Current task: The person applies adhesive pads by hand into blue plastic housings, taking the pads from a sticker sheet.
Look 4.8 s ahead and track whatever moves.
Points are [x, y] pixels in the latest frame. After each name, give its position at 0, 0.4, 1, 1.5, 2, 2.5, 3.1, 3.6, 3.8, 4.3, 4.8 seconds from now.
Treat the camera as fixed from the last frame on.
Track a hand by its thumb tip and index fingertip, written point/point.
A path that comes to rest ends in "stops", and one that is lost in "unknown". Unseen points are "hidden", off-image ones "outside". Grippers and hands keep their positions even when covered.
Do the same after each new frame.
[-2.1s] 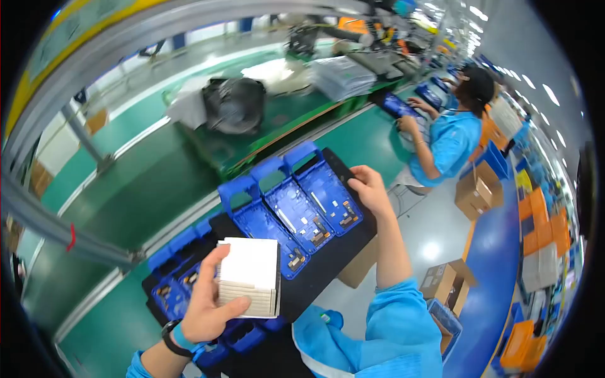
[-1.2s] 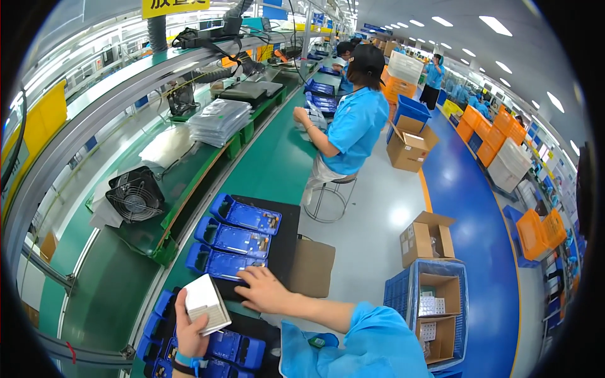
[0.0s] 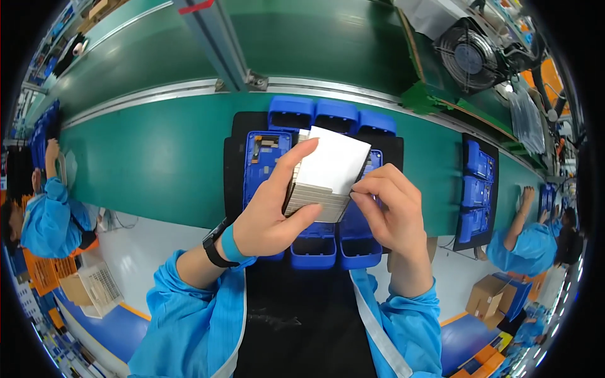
stack of white adhesive pad sheets: [327, 175] [346, 169] [309, 142] [244, 118] [228, 109] [223, 108] [219, 100] [224, 94] [225, 92] [246, 100] [340, 128]
left hand: [316, 210]/[313, 143] [327, 211]/[339, 140] [301, 176]/[292, 97] [241, 155]/[208, 71] [227, 149]/[186, 63] [221, 152]/[181, 63] [217, 147]/[177, 55] [222, 143]/[178, 44] [223, 142]/[178, 42] [243, 149]/[206, 43] [322, 178]/[323, 84]
right hand: [357, 194]/[359, 189] [347, 193]/[350, 187] [372, 180]/[375, 183] [403, 127]/[403, 126] [390, 122]/[392, 118] [387, 124]/[390, 119] [402, 130]/[406, 130] unknown

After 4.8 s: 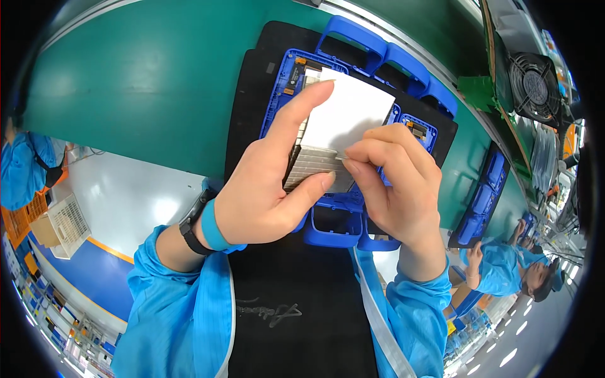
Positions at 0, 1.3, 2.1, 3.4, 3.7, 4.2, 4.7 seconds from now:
stack of white adhesive pad sheets: [340, 128] [274, 98] [270, 93] [271, 99] [280, 97] [281, 98] [327, 113]
left hand: [322, 177]/[323, 83] [270, 141]/[268, 66] [265, 139]/[263, 62] [266, 148]/[265, 69] [270, 146]/[272, 70] [272, 146]/[275, 70] [310, 165]/[330, 88]
right hand: [347, 159]/[354, 150] [391, 118]/[394, 116] [386, 114]/[388, 112] [398, 129]/[399, 125] [393, 136]/[394, 131] [392, 136]/[393, 132] [352, 145]/[358, 136]

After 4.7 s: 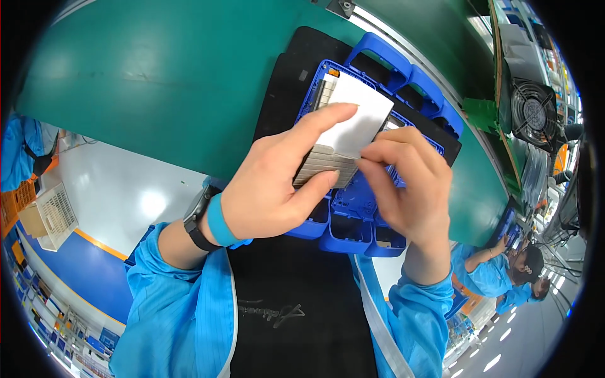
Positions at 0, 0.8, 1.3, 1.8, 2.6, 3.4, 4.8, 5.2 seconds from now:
stack of white adhesive pad sheets: [346, 129] [300, 111] [214, 103] [221, 100] [225, 101] [224, 104] [423, 229] [428, 221]
black tray with three blue housings: [361, 145] [361, 145] [361, 145] [361, 145] [361, 145] [361, 145] [438, 201] [455, 207]
left hand: [328, 176]/[349, 107] [279, 168]/[281, 84] [216, 142]/[194, 70] [223, 142]/[203, 70] [229, 142]/[210, 68] [226, 142]/[208, 72] [411, 242]/[433, 207] [421, 230]/[437, 203]
right hand: [367, 160]/[373, 151] [297, 182]/[304, 166] [353, 113]/[355, 108] [341, 90]/[346, 88] [343, 92]/[349, 89] [353, 112]/[357, 109] [466, 216]/[473, 212] [404, 235]/[418, 229]

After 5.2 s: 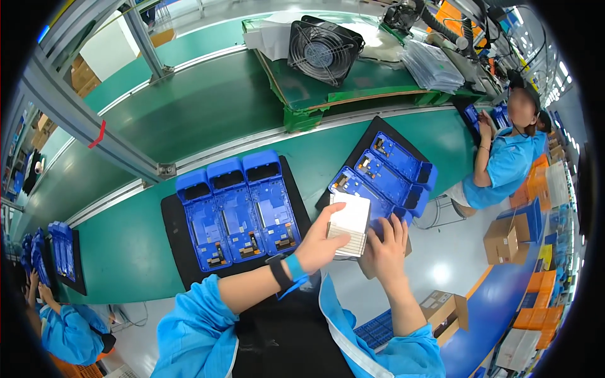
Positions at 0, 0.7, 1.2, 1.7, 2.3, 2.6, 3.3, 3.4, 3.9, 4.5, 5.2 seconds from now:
stack of white adhesive pad sheets: [348, 224] [185, 235] [195, 245] [192, 247] [207, 233] [209, 228] [187, 251] stops
black tray with three blue housings: [380, 184] [401, 162] stops
left hand: [346, 236]/[344, 205] [197, 252]/[174, 226] [204, 262]/[184, 236] [203, 266]/[182, 240] [217, 266]/[199, 228] [218, 265]/[203, 226] [197, 270]/[172, 241] [194, 272]/[168, 243] stops
right hand: [368, 246]/[371, 231] [372, 187]/[375, 178] [293, 217]/[304, 195] [294, 219]/[298, 198] [211, 255]/[204, 251] [213, 256]/[205, 251] [276, 208]/[275, 208] [282, 217]/[280, 215] [285, 224]/[283, 223] [285, 226]/[282, 224] [300, 226]/[294, 224]

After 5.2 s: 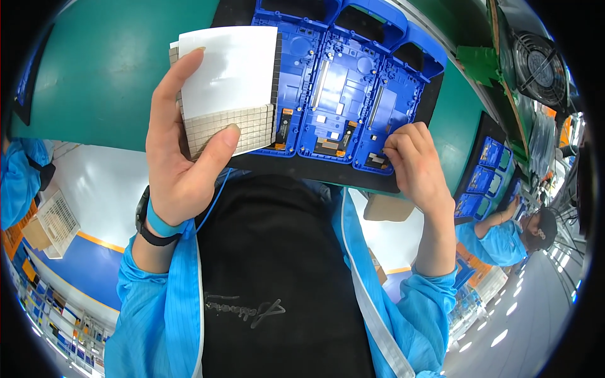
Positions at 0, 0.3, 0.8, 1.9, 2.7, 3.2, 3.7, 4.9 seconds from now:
stack of white adhesive pad sheets: [228, 92] [238, 93] [263, 101] [241, 86] [185, 81] [185, 81] hidden [186, 85]
left hand: [224, 132]/[201, 49] [232, 135]/[213, 49] [256, 146]/[244, 59] [240, 131]/[215, 47] [199, 110]/[155, 50] [202, 113]/[157, 51] unknown
right hand: [391, 151]/[393, 146] [390, 151]/[391, 148] [390, 152]/[393, 148] [330, 149]/[330, 148] [343, 119]/[341, 115] [341, 118]/[339, 115] [343, 120]/[344, 115] [355, 136]/[353, 131]

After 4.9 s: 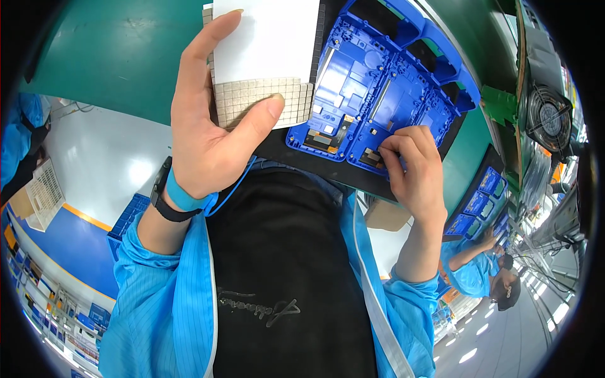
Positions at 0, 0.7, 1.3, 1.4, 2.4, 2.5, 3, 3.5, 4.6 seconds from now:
stack of white adhesive pad sheets: [264, 62] [272, 65] [285, 74] [294, 76] [262, 63] [240, 54] [227, 53] hidden hidden
left hand: [268, 102]/[240, 15] [274, 108]/[249, 18] [280, 120]/[260, 26] [286, 124]/[270, 30] [271, 104]/[244, 22] [253, 90]/[216, 12] [239, 84]/[202, 13] unknown
right hand: [388, 150]/[390, 146] [382, 136]/[385, 132] [389, 133]/[392, 125] [387, 133]/[390, 124] [358, 122]/[359, 118] [369, 110]/[369, 108] [339, 112]/[338, 109] unknown

